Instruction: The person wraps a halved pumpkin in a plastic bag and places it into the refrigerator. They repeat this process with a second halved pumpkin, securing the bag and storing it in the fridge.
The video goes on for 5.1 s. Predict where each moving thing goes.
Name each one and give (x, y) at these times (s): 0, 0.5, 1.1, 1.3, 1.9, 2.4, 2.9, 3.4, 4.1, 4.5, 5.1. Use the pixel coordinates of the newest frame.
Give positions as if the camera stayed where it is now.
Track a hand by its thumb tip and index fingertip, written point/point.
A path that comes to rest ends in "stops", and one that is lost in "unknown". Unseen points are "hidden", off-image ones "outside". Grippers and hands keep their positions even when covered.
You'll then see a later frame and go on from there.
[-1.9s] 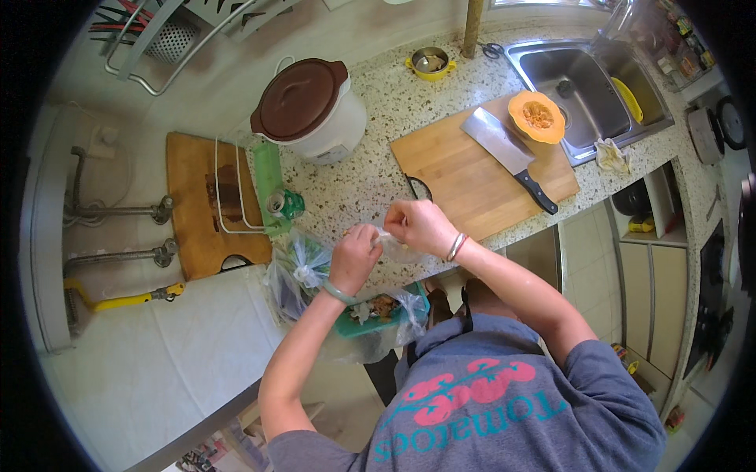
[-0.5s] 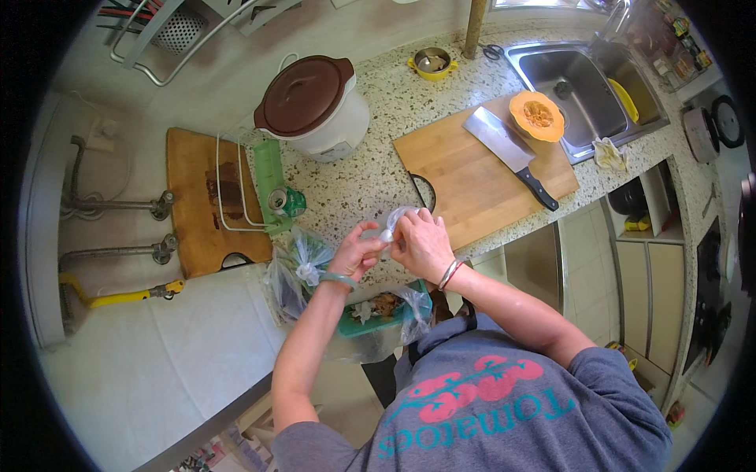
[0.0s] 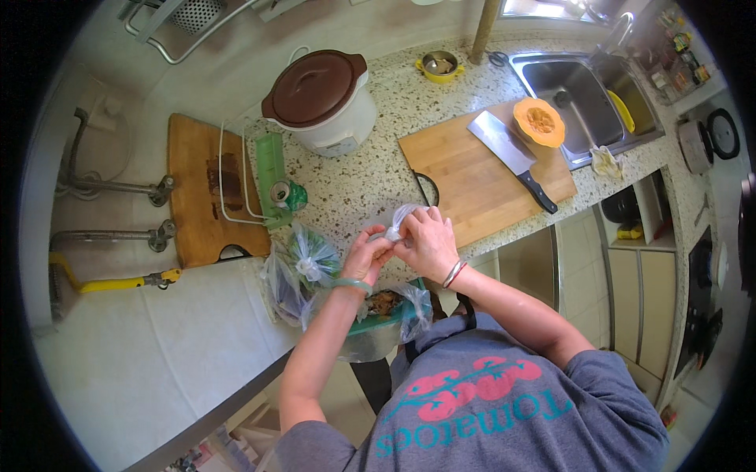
pumpkin half in clear plastic bag: (402, 230) (404, 231) (407, 229) (407, 229) (402, 228) (405, 227) (392, 292) (343, 401) (269, 462) (235, 429) (214, 385)
left hand: (389, 241)/(381, 226) (398, 247)/(386, 224) (403, 244)/(390, 224) (404, 246)/(398, 225) (404, 250)/(396, 220) (421, 243)/(393, 196) (343, 293)/(369, 261) (318, 408)/(325, 381) (270, 469)/(260, 453) (230, 437)/(225, 426) (198, 391)/(199, 383)
right hand: (402, 244)/(409, 236) (409, 242)/(412, 237) (403, 244)/(408, 242) (406, 241)/(411, 241) (405, 238)/(412, 232) (430, 225)/(433, 210) (417, 300)/(406, 240) (356, 392)/(330, 374) (241, 444)/(247, 452) (213, 407)/(216, 413) (211, 361)/(209, 366)

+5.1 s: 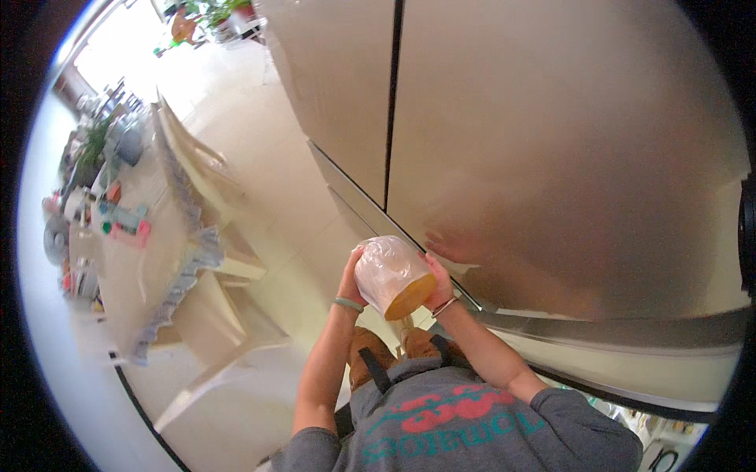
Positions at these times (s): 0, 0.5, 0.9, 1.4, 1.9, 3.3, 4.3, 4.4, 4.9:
pumpkin half in clear plastic bag: (393, 276) (380, 252) (352, 272) (342, 299) (387, 277) (615, 13) outside outside outside
right-hinged refrigerator door: (555, 159) (555, 159) (639, 243) (629, 382) (633, 399) (662, 412) stops
left hand: (359, 249)/(378, 247) (374, 218)/(389, 227) (358, 235)/(370, 247) (358, 259)/(368, 275) (396, 224)/(417, 250) outside/(586, 6) (542, 12)/(545, 4) (541, 20)/(544, 14) (519, 28)/(530, 20)
right hand: (427, 256)/(413, 253) (415, 246)/(409, 240) (408, 273)/(409, 264) (415, 361)/(409, 345) (438, 401)/(440, 388) outside/(677, 80) outside outside (564, 3)/outside

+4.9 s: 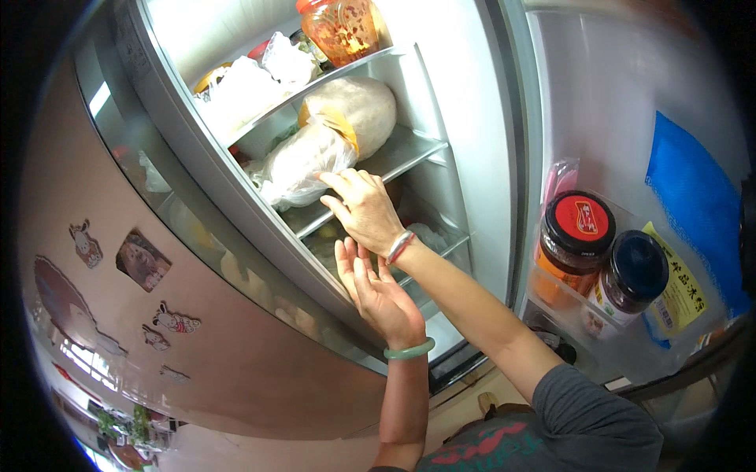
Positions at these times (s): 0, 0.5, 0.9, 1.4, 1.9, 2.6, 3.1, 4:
right-hinged refrigerator door: (626, 195) (626, 195) (635, 246) (604, 242) (471, 229) (403, 239) (411, 199) (510, 204)
left hand: (354, 263)/(338, 242) (444, 331)/(449, 295) (579, 405)/(592, 385) (633, 400)/(642, 379) (576, 434)/(577, 415) (434, 397)/(435, 379) (423, 387)/(422, 375) (644, 268)/(643, 262)
right hand: (328, 201)/(322, 176) (502, 348)/(479, 308) (625, 413)/(613, 387) (673, 337)/(652, 318) (561, 367)/(548, 374) (471, 372)/(469, 375) (454, 373)/(455, 376) (636, 258)/(624, 257)

